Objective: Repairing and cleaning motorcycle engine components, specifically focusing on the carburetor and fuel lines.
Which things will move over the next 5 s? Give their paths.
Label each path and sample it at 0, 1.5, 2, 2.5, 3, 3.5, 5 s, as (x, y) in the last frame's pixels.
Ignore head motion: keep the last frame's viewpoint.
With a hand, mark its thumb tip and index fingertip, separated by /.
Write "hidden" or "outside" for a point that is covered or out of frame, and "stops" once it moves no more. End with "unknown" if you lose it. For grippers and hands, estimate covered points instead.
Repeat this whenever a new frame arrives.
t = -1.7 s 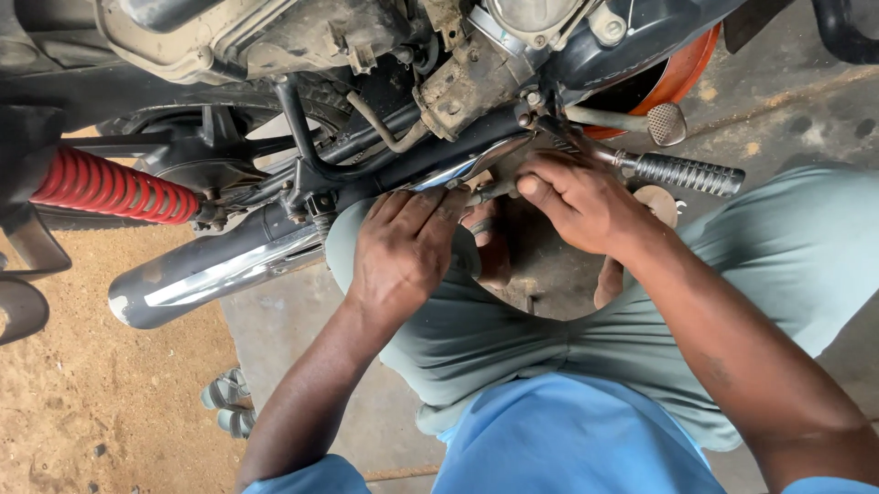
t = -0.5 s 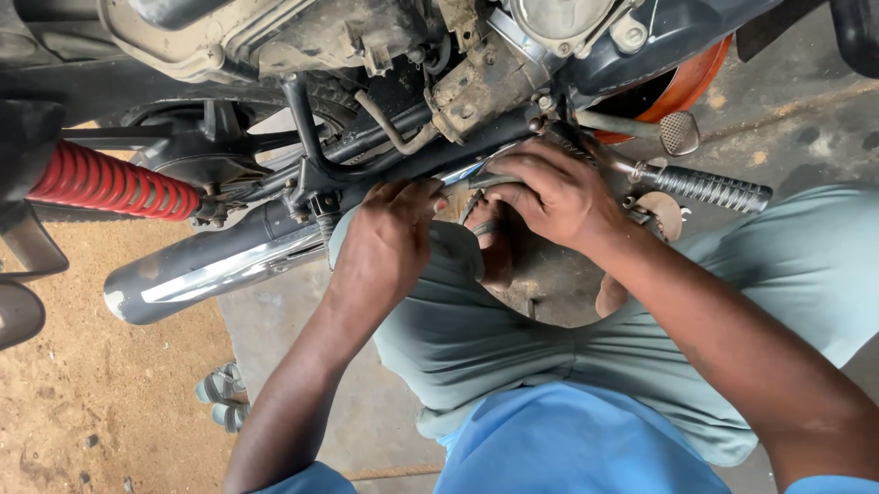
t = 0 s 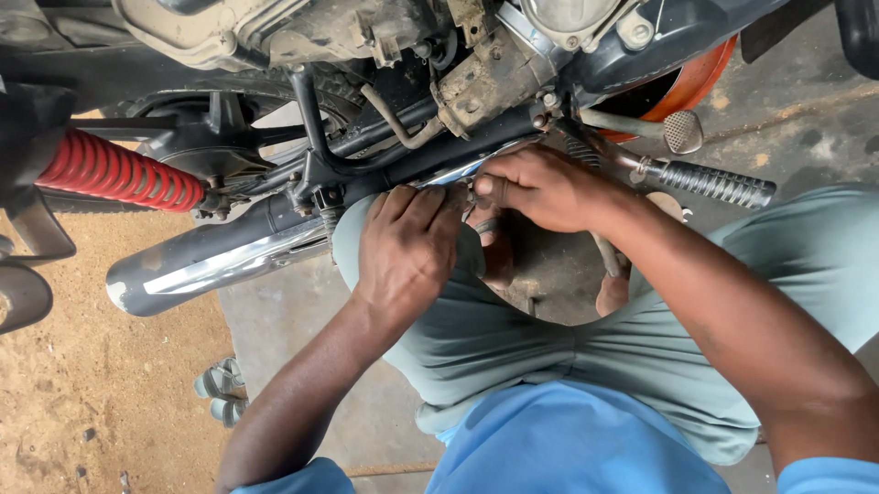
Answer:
thick dusty rubber hose sleeve: (483, 196) (581, 167) (526, 236) (447, 145) (455, 169) stops
thin grey fuel tube: hidden (468, 250) (519, 330) (537, 233) (537, 247) hidden hidden
left hand: (448, 215)/(457, 187) (455, 263)/(457, 245) (496, 267)/(466, 209) (453, 167)/(446, 135) (502, 205)/(523, 193) (515, 224)/(532, 201) (498, 253)/(523, 237)
right hand: (479, 189)/(478, 186) (586, 201)/(584, 184) (515, 215)/(516, 186) (540, 243)/(530, 240) (541, 250)/(539, 244) (564, 256)/(563, 253) (545, 289)/(550, 286)

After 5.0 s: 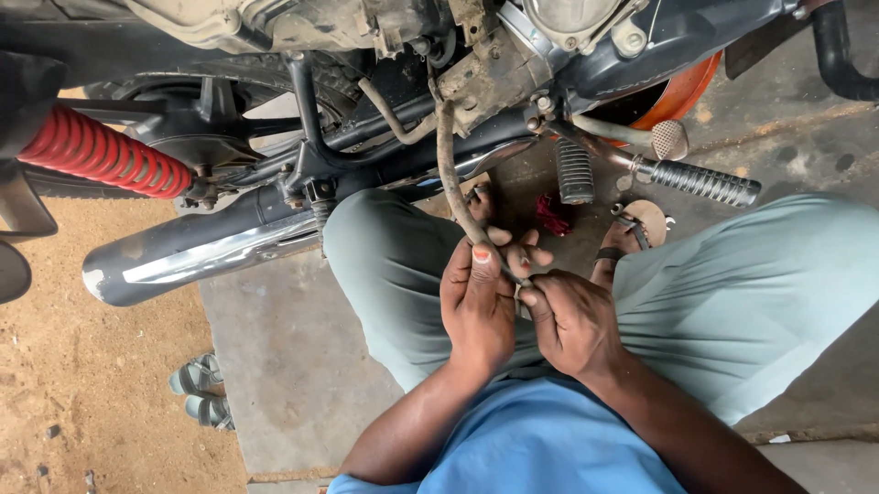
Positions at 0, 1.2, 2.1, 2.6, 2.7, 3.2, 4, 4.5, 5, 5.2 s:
thick dusty rubber hose sleeve: (446, 172) (420, 176) (494, 228) (493, 229) (492, 229) (416, 261) (449, 179) (521, 243) (516, 310) (529, 331)
thin grey fuel tube: hidden hidden hidden hidden hidden (524, 284) hidden hidden (436, 331) (439, 349)
left hand: (482, 249)/(507, 236) (442, 258)/(477, 255) (488, 288)/(501, 275) (478, 282)/(491, 273) (479, 288)/(492, 275) (347, 245)/(379, 232) (488, 271)/(498, 258) (444, 306)/(447, 287) (437, 355)/(423, 336) (430, 359)/(410, 340)
right hand: (526, 289)/(532, 288) (513, 310)/(517, 313) (543, 233)/(549, 220) (543, 235)/(551, 220) (542, 235)/(551, 219) (535, 284)/(540, 266) (515, 295)/(503, 254) (523, 293)/(527, 245) (530, 334)/(531, 299) (549, 357)/(546, 316)

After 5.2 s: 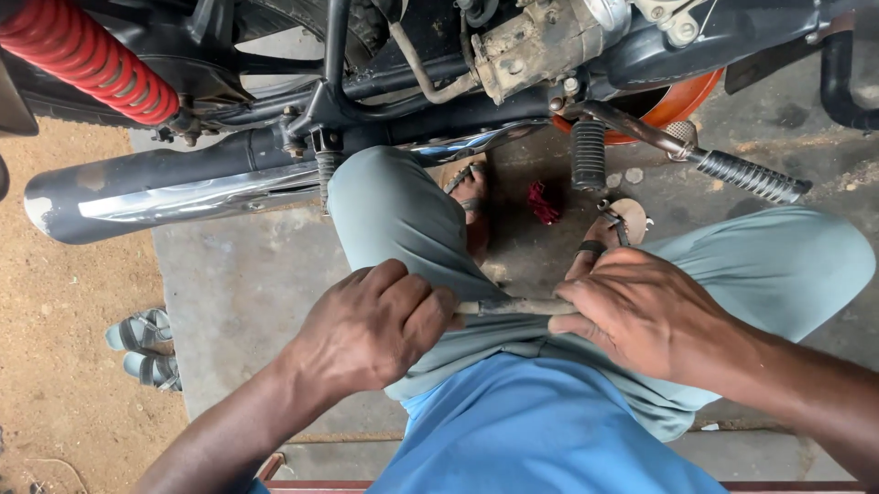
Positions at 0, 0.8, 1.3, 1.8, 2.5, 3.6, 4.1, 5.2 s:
thick dusty rubber hose sleeve: (547, 307) (622, 302) (641, 284) (641, 292) (634, 304) (646, 303) (648, 306) (670, 230)
thin grey fuel tube: (466, 309) (441, 315) (454, 295) (461, 300) (456, 309) (452, 314) (445, 318) (204, 219)
left hand: (453, 318)/(438, 296) (357, 315)/(335, 302) (367, 294)/(341, 279) (367, 300)/(344, 283) (356, 309)/(331, 287) (338, 319)/(313, 294) (315, 314)/(291, 297) (164, 271)/(137, 272)
right hand: (562, 334)/(568, 294) (651, 326)/(648, 291) (662, 300)/(671, 270) (665, 294)/(677, 269) (656, 308)/(677, 277) (667, 300)/(692, 278) (669, 303)/(701, 279) (685, 241)/(700, 225)

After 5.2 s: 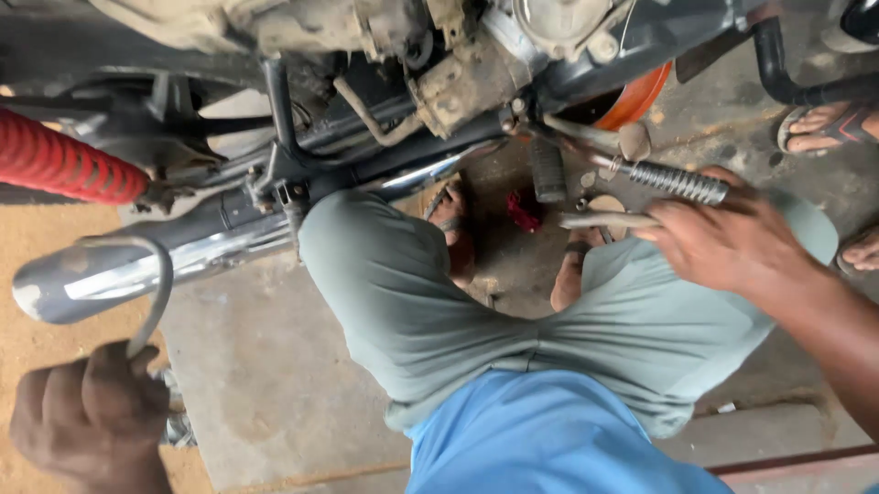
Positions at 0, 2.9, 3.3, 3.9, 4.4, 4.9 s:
thick dusty rubber hose sleeve: (629, 220) (873, 341) stops
thin grey fuel tube: (165, 281) (254, 334) (270, 343) (346, 272) (300, 203) (570, 194)
crumpled dark red rag: (522, 211) (522, 211) (533, 248) (548, 213) (567, 203) (525, 213)
left hand: (130, 339)/(104, 344) (229, 385)/(231, 383) (264, 377)/(267, 378) (317, 343)/(309, 336) (295, 291)/(286, 283) (517, 244)/(530, 247)
right hand: (641, 230)/(653, 212) (540, 268)/(537, 273) (513, 234)/(515, 229) (507, 233)/(536, 190) (569, 215)/(566, 177) (626, 221)/(560, 214)

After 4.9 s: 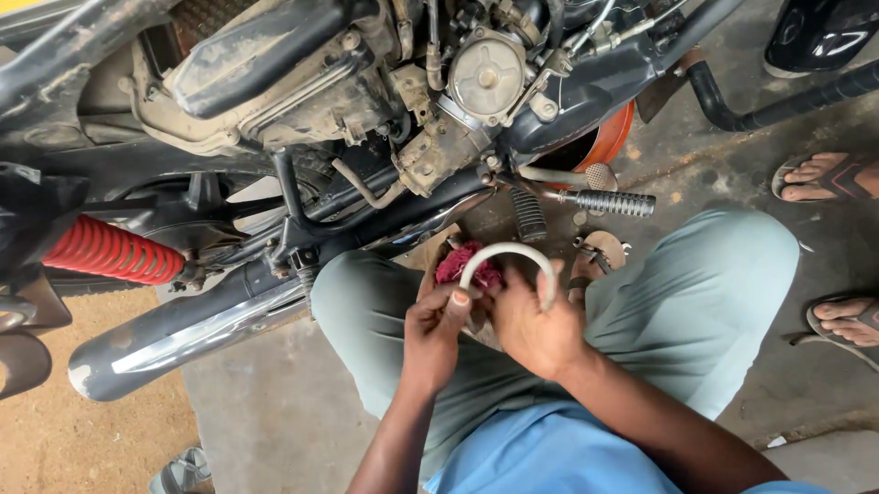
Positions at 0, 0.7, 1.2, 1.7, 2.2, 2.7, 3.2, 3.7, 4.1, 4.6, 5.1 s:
thin grey fuel tube: (505, 247) (514, 236) (538, 236) (536, 243) (535, 256) (528, 251) (540, 315) (517, 303) (518, 285) (461, 336) (502, 317)
crumpled dark red rag: (470, 268) (490, 306) (403, 333) (517, 300) (521, 303) (530, 305) (519, 302) (507, 298) (496, 297) (471, 300) (454, 264)
tiny metal hose clip: hidden hidden hidden hidden (555, 255) (535, 251) (518, 247) (518, 248) hidden hidden hidden
left hand: (465, 295)/(481, 296) (479, 312)/(480, 315) (379, 311)/(386, 307) (521, 277)/(513, 242) (521, 270)/(523, 248) (528, 262)/(528, 249) (503, 253)/(511, 245) (499, 253)/(498, 241) (488, 255)/(492, 247) (435, 255)/(448, 259) (458, 258)/(419, 238)
right hand: (553, 265)/(497, 266) (512, 272)/(494, 256) (510, 285)/(515, 278) (537, 293)/(530, 269) (576, 257)/(572, 228) (530, 250)/(546, 247) (531, 255)/(527, 242) (531, 246)/(530, 239) (535, 247)/(543, 244) (506, 271)/(495, 265) (496, 283)/(492, 268)

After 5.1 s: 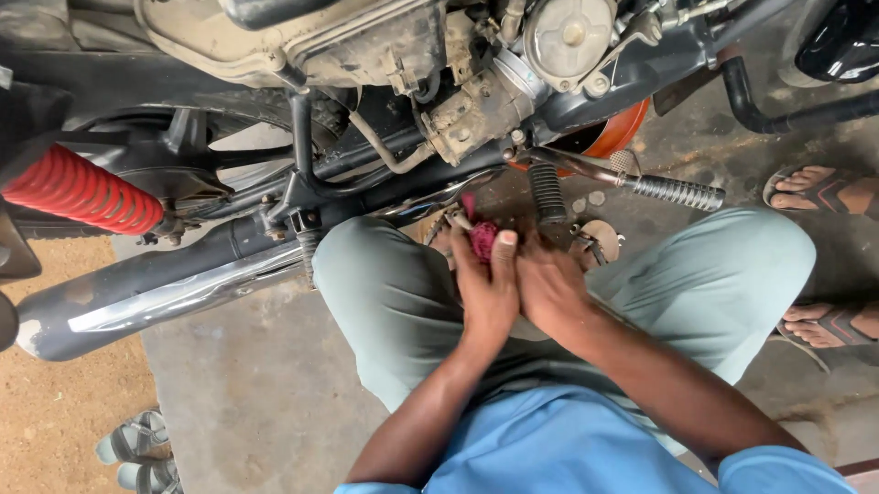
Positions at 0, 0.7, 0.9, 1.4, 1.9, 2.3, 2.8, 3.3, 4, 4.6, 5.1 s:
thin grey fuel tube: (536, 298) (601, 275) (535, 276) (510, 262) (555, 347) (484, 226) (511, 222) (518, 227) (508, 222) (512, 221) (553, 276)
crumpled dark red rag: (481, 237) (468, 245) (356, 197) (522, 296) (537, 294) (548, 292) (551, 287) (542, 288) (526, 287) (524, 303) (522, 314)
tiny metal hose clip: hidden hidden hidden hidden hidden hidden (569, 258) (560, 260) (561, 264) (556, 271) (556, 272)
left hand: (492, 231)/(448, 205) (459, 206)/(464, 198) (306, 166)/(290, 140) (535, 258)/(531, 237) (620, 438)/(651, 406) (540, 283)/(564, 232) (561, 263)/(563, 244) (546, 261)/(557, 246) (556, 268)/(556, 258) (556, 265)/(560, 257) (551, 281)/(546, 282)
right hand: (519, 262)/(515, 246) (525, 274)/(523, 263) (548, 277)/(547, 272) (537, 265)/(522, 214) (628, 244)/(624, 229) (604, 256)/(595, 239) (573, 272)/(579, 259) (569, 266)/(574, 255) (574, 269)/(569, 255) (567, 277)/(566, 270) (561, 276)/(564, 269)

